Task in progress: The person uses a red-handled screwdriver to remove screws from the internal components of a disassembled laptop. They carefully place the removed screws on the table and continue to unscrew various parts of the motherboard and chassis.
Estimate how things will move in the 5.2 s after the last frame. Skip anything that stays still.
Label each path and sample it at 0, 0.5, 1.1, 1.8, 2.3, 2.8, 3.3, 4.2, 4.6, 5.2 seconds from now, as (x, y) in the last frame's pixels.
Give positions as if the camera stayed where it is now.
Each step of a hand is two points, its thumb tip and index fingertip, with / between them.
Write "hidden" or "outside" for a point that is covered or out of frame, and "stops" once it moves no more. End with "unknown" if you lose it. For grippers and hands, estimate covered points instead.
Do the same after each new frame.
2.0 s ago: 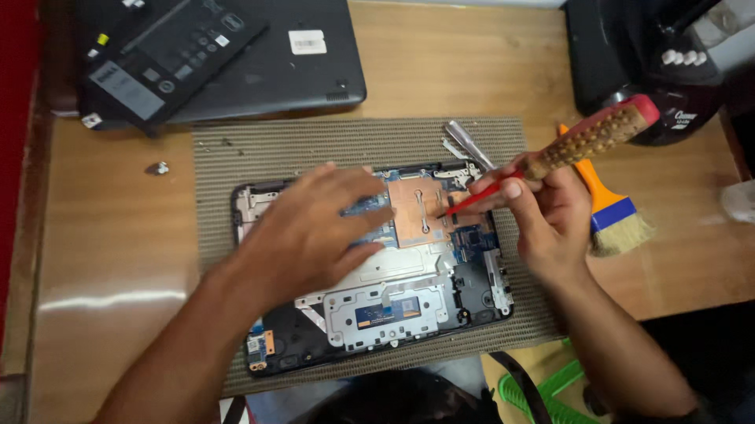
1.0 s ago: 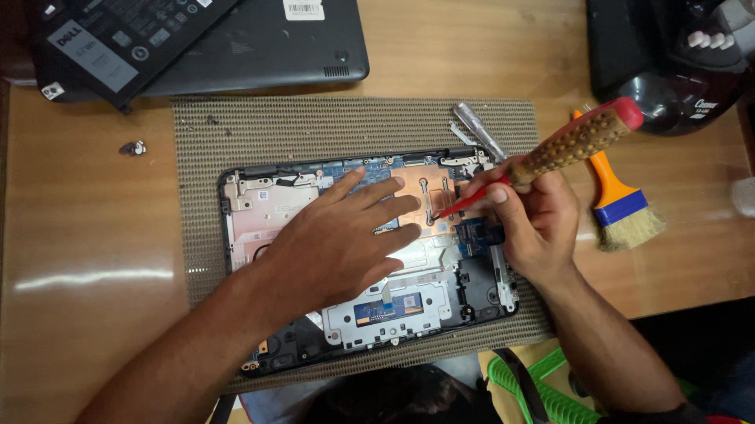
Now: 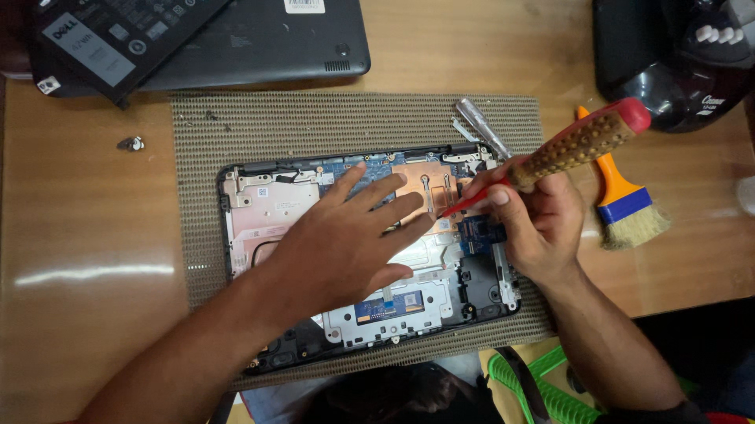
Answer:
red-handled screwdriver with brown studded grip: (543, 161) (542, 163) (542, 167) (539, 168) (532, 194) (497, 172) (503, 186) (566, 237) (576, 234) (521, 196)
left hand: (405, 283)/(429, 227) (416, 286)/(426, 226) (421, 285)/(428, 223) (424, 279)/(425, 222) (372, 220)/(416, 196) (539, 227)/(558, 142) (529, 189)/(582, 149) (521, 85)/(551, 86) (544, 138)/(578, 114) (522, 147)/(611, 115)
right hand: (499, 196)/(502, 184) (494, 196)/(496, 190) (492, 200)/(498, 191) (488, 201)/(500, 195) (480, 215)/(480, 210) (470, 211)/(486, 209) (493, 226)/(470, 213) (453, 180)/(446, 176) (453, 189)/(448, 186) (447, 183)/(444, 180)

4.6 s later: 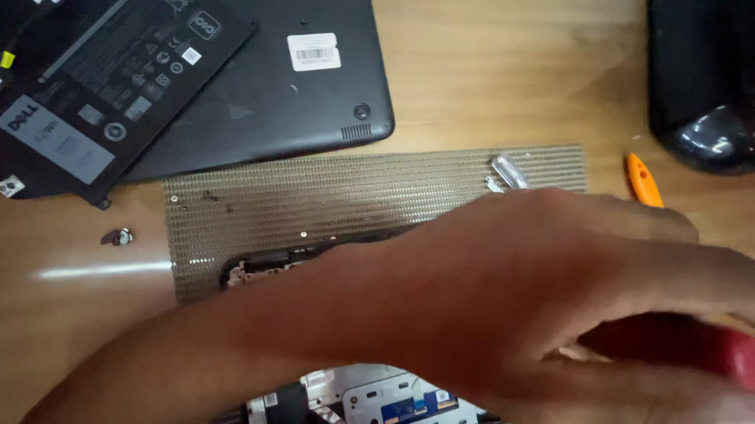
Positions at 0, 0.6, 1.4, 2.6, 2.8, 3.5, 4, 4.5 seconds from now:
red-handled screwdriver with brown studded grip: (643, 339) (576, 289) (583, 320) (651, 268) (598, 256) (585, 257) (570, 245) (567, 217)
left hand: (679, 356)/(723, 315) (657, 386)/outside outside/(708, 295) (448, 236)/(450, 238) (435, 219)/(449, 207) (507, 259)/(518, 199) (651, 296)/(721, 263) (645, 292)/(731, 258)
right hand: (476, 227)/(470, 222) (473, 228)/(468, 223) (533, 325)/(527, 313) (571, 283)/(575, 251) (534, 283)/(537, 258) (523, 283)/(527, 262) (512, 266)/(525, 277) (492, 266)/(514, 261)

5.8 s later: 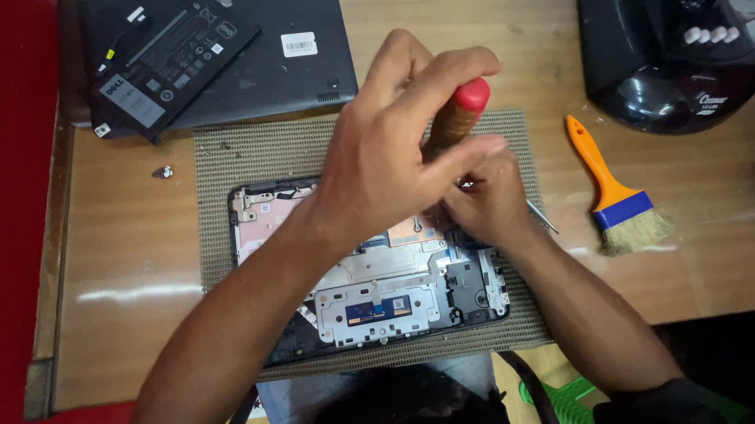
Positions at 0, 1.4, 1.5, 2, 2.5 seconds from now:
red-handled screwdriver with brown studded grip: (446, 132) (452, 126) (449, 128) (452, 134) (512, 112)
left hand: (501, 151)/(489, 65) (415, 171)/(420, 126) (424, 171)/(426, 127) (468, 168)/(432, 138) (414, 199)/(410, 183)
right hand: (437, 180)/(445, 194) (418, 178)/(421, 164) (421, 177)/(423, 167) (436, 180)/(425, 179) (436, 166)/(436, 155)

